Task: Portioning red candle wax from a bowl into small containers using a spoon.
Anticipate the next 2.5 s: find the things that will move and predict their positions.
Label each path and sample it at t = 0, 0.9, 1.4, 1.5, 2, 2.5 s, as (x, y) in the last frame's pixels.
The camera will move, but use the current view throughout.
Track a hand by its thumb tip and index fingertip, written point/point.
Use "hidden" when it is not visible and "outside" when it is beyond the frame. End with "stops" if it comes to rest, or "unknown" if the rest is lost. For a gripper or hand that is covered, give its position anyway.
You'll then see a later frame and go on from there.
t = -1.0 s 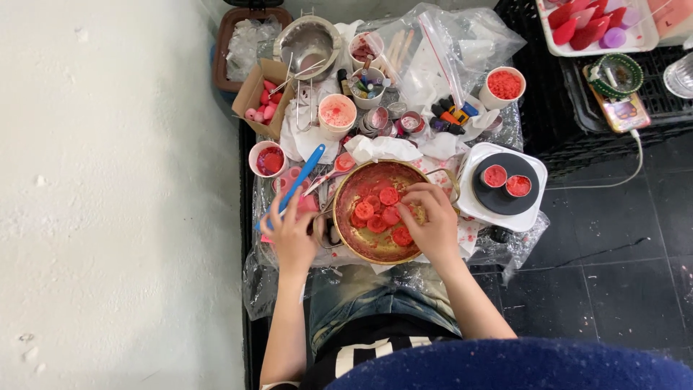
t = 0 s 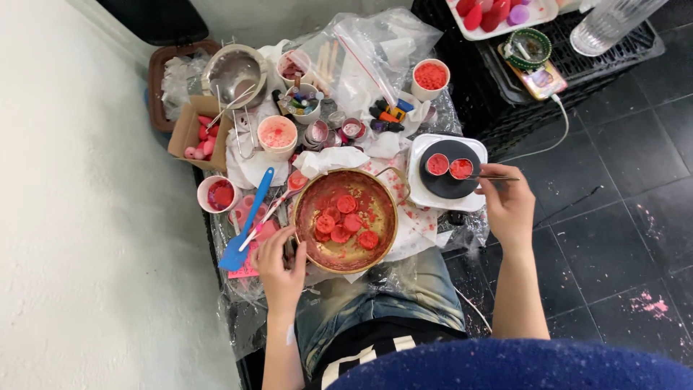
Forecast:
small metal tealight tin: (461, 169) (463, 171) (467, 172) (463, 172) (357, 209) (353, 202)
metal tweezers: (491, 178) (488, 180) (492, 182) (488, 183) (382, 218) (382, 199)
left hand: (306, 244)/(293, 229) (306, 243)/(298, 231) (305, 242)/(297, 232) (304, 242)/(297, 232) (293, 246)/(289, 234) (290, 248)/(279, 234)
right hand: (481, 178)/(482, 169) (478, 181)/(480, 174) (484, 181)/(484, 175) (481, 180)/(481, 177) (378, 221)/(375, 215) (384, 201)/(384, 196)

